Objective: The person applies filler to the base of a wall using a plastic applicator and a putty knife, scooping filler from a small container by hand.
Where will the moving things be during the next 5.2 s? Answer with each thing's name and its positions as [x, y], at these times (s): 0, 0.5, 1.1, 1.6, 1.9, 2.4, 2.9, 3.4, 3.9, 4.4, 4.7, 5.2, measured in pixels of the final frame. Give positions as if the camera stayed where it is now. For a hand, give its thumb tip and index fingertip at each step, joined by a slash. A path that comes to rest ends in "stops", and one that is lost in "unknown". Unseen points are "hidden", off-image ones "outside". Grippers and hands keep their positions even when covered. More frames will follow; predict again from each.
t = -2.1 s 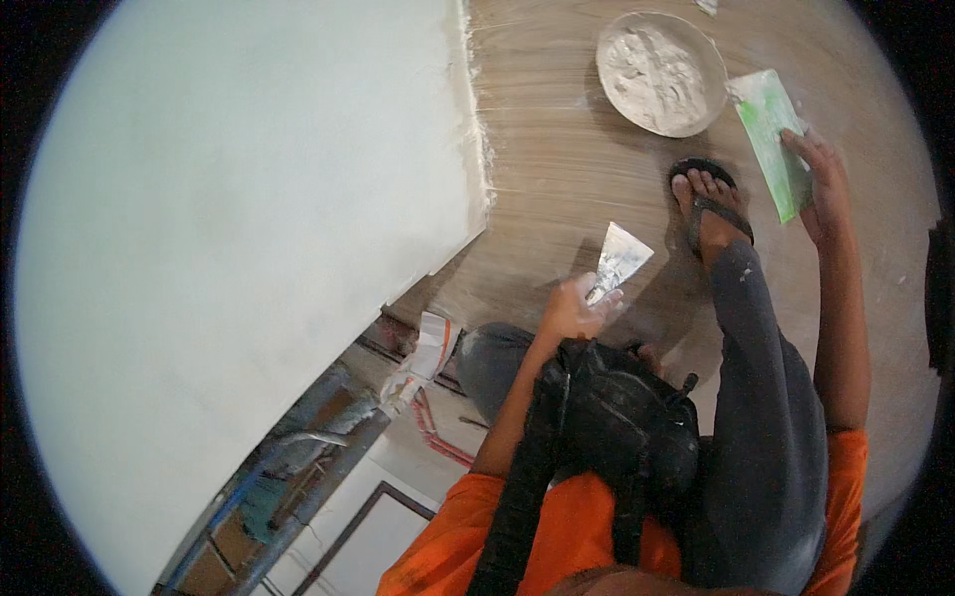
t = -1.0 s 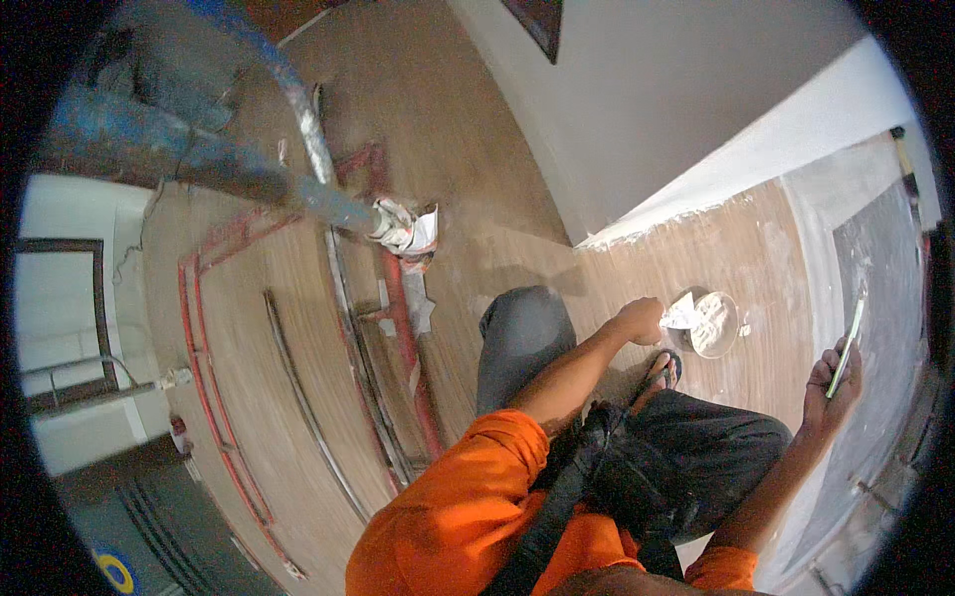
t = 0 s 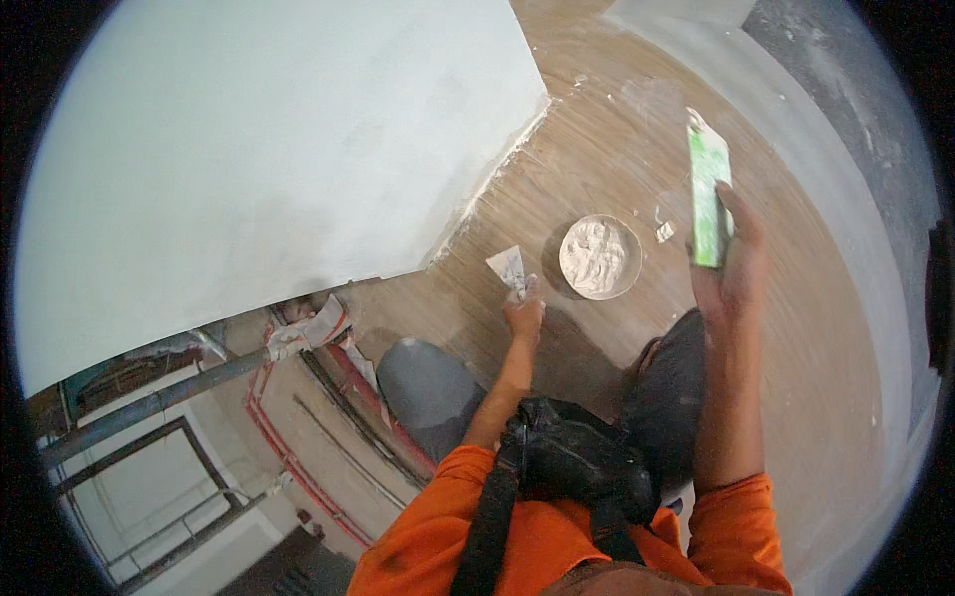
green plastic applicator: [709, 191] [658, 124] [698, 134] [675, 128] [674, 125] [623, 128] [566, 225] [569, 249] [537, 191] [505, 167] [491, 175] [516, 170]
metal putty knife: [510, 273] [510, 280] [539, 263] [547, 269] [531, 258] [425, 153] [215, 371] [224, 385] [206, 408] [218, 431] [214, 423] [210, 403]
round bowl of filler: [600, 256] [600, 256] [600, 259] [612, 253] [617, 246] stops
left hand: [534, 280]/[538, 288] [536, 283]/[538, 293] [562, 274]/[556, 277] [574, 279]/[572, 278] [558, 265]/[556, 273] [463, 199]/[465, 208] [247, 403]/[291, 406] [235, 421]/[273, 432] [220, 442]/[240, 427] [231, 465]/[247, 451] [226, 456]/[248, 444] [221, 437]/[245, 427]
right hand: [728, 185]/[711, 177] [678, 122]/[665, 122] [719, 127]/[705, 127] [698, 117]/[682, 121] [696, 116]/[682, 118] [636, 128]/[633, 129] [576, 222]/[574, 218] [580, 243]/[581, 233] [542, 183]/[552, 176] [499, 187]/[509, 181] [480, 187]/[486, 187] [523, 186]/[527, 176]

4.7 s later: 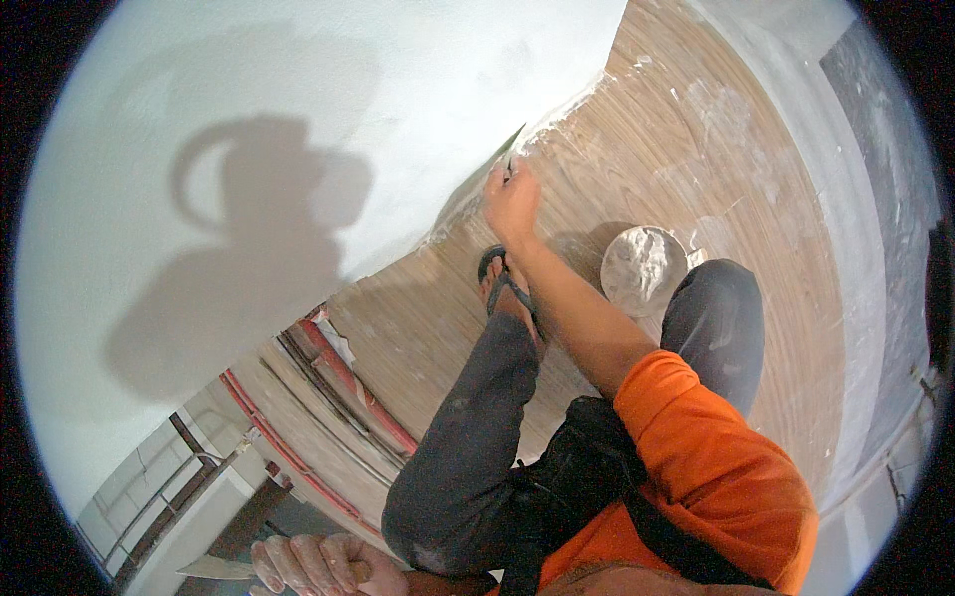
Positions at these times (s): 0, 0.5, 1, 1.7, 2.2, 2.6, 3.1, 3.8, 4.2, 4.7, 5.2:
green plastic applicator: [512, 153] [542, 151] [490, 195] [539, 159] [546, 168] [541, 167] [537, 168] [550, 141] [572, 156] [560, 152] [558, 147]
metal putty knife: [227, 569] [220, 566] [224, 567] [221, 571] [219, 566] [216, 563] [218, 567] [214, 567] [209, 558] stops
left hand: outside/[276, 591] [248, 594]/[275, 593] outside/[284, 594] outside outside/[287, 595] outside/[279, 594] outside outside outside/[285, 595] [245, 588]/[285, 587] outside
right hand: [496, 167]/[503, 167] [548, 173]/[554, 159] [509, 223]/[509, 203] [554, 154]/[554, 158] [561, 157]/[561, 164] [555, 154]/[557, 163] [553, 154]/[552, 158] [564, 121]/[567, 127] [588, 144]/[586, 139] [575, 136]/[575, 132] [579, 132]/[578, 131]

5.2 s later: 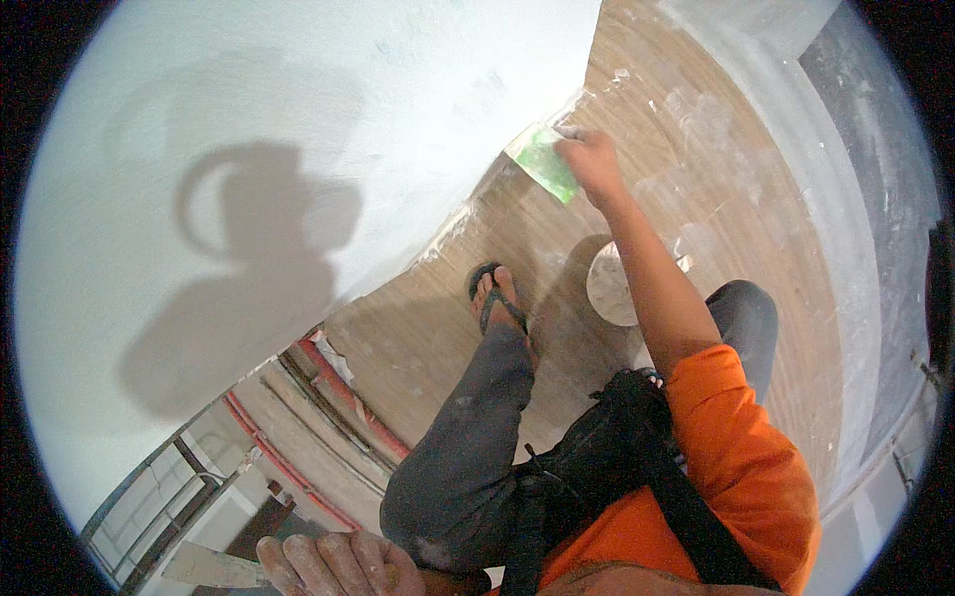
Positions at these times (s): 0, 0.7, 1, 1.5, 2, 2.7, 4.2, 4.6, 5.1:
green plastic applicator: [543, 162] [568, 142] [544, 137] [564, 156] [555, 146] [519, 199] [507, 185] [599, 183] [654, 152]
metal putty knife: [221, 571] [220, 551] [215, 564] [208, 562] [214, 568] [253, 582] [239, 581] [264, 523] [427, 414]
left hand: outside outside outside outside outside outside outside [309, 563]/[328, 533] [437, 465]/[447, 444]
right hand: [563, 148]/[562, 146] [573, 128]/[577, 133] [562, 122]/[563, 126] [577, 147]/[579, 142] [572, 129]/[573, 133] [533, 194]/[538, 191] [516, 171]/[522, 176] [617, 178]/[610, 172] [676, 156]/[662, 148]

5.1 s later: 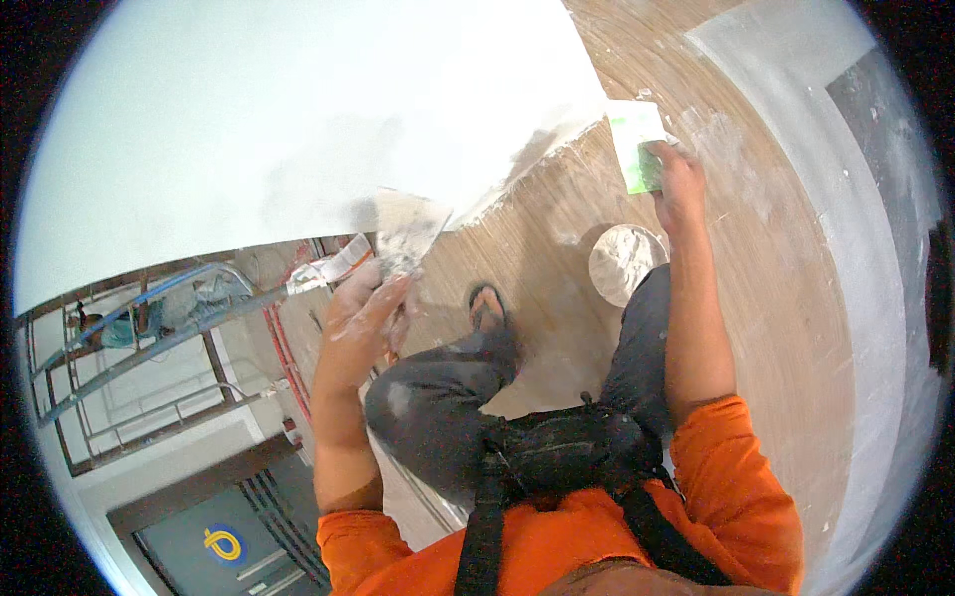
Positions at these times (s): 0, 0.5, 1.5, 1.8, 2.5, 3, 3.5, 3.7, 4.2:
green plastic applicator: [637, 145] [580, 203] [582, 208] [539, 211] [501, 171] [536, 189] [497, 199] [496, 213] [486, 186]
metal putty knife: [403, 241] [607, 259] [522, 268] [373, 257] [332, 230] [337, 223] stops
left hand: [397, 274]/[411, 275] [598, 288]/[599, 279] [484, 305]/[504, 296] [361, 255]/[383, 248] [331, 265]/[351, 260] [333, 262]/[355, 254] [342, 260]/[362, 253] stops
right hand: [653, 146]/[647, 143] [590, 202]/[602, 189] [583, 218]/[591, 219] [543, 220]/[555, 215] [486, 183]/[499, 178] [532, 209]/[542, 199] [489, 212]/[501, 203] [495, 227]/[508, 216] [468, 203]/[482, 192]

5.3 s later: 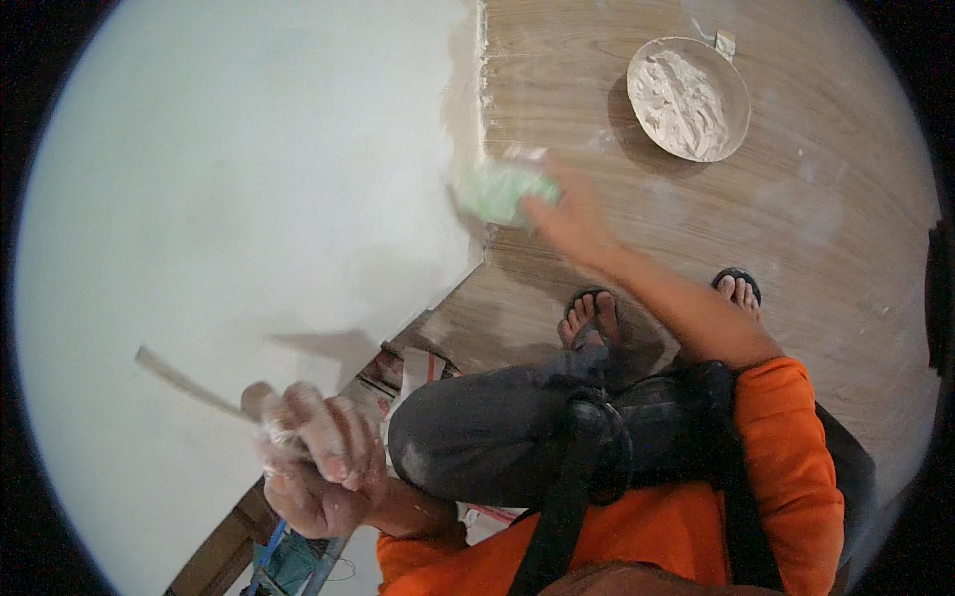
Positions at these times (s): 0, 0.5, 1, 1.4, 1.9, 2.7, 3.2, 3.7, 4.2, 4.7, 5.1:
green plastic applicator: [504, 194] [709, 107] [772, 195] [707, 187] [642, 174] [687, 192] [681, 194] [728, 117] [708, 108] [696, 89] [683, 89]
metal putty knife: [209, 398] [559, 239] [616, 236] [597, 236] [585, 227] [583, 214] [588, 213] [586, 218] [590, 218] [587, 214] [586, 204]
left hand: [269, 465]/[286, 414] [562, 262]/[573, 261] [589, 273]/[618, 269] [575, 280]/[608, 274] [585, 283]/[601, 272] [585, 259]/[574, 260] [591, 259]/[578, 257] [596, 253]/[593, 244] [605, 245]/[607, 254] [603, 242]/[601, 251] [605, 233]/[602, 243]
right hand: [528, 197]/[524, 164] [737, 105]/[733, 81] [821, 254]/[812, 196] [769, 235]/[754, 205] [721, 211]/[695, 197] [715, 185]/[702, 145] [705, 183]/[692, 139] [741, 110]/[733, 79] [736, 106]/[716, 89] [725, 92]/[703, 73] [722, 98]/[696, 80]

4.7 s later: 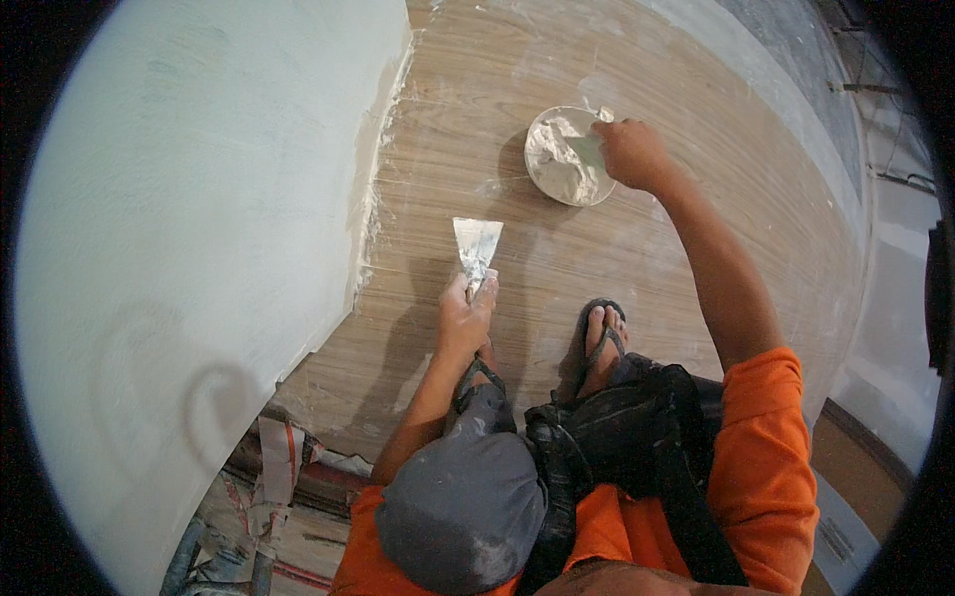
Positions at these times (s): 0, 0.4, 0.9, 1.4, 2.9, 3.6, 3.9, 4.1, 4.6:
green plastic applicator: [588, 150] [579, 149] [579, 168] [587, 180] [600, 182] [497, 164] [495, 154] [499, 164] [555, 124]
metal putty knife: [476, 253] [478, 242] [477, 245] [479, 248] [493, 186] [438, 209] [438, 208] [445, 228] [440, 203]
left hand: [492, 279]/[486, 290] [497, 269]/[489, 281] [495, 271]/[489, 281] [495, 274]/[491, 280] [514, 212]/[512, 197] [435, 258]/[462, 254] [432, 253]/[452, 249] [442, 266]/[465, 263] [437, 248]/[457, 240]
right hand: [614, 153]/[596, 138] [611, 157]/[591, 142] [611, 174]/[597, 164] [609, 175]/[591, 162] [608, 174]/[600, 167] [527, 180]/[511, 166] [547, 168]/[522, 155] [550, 173]/[525, 162] [581, 123]/[569, 99]

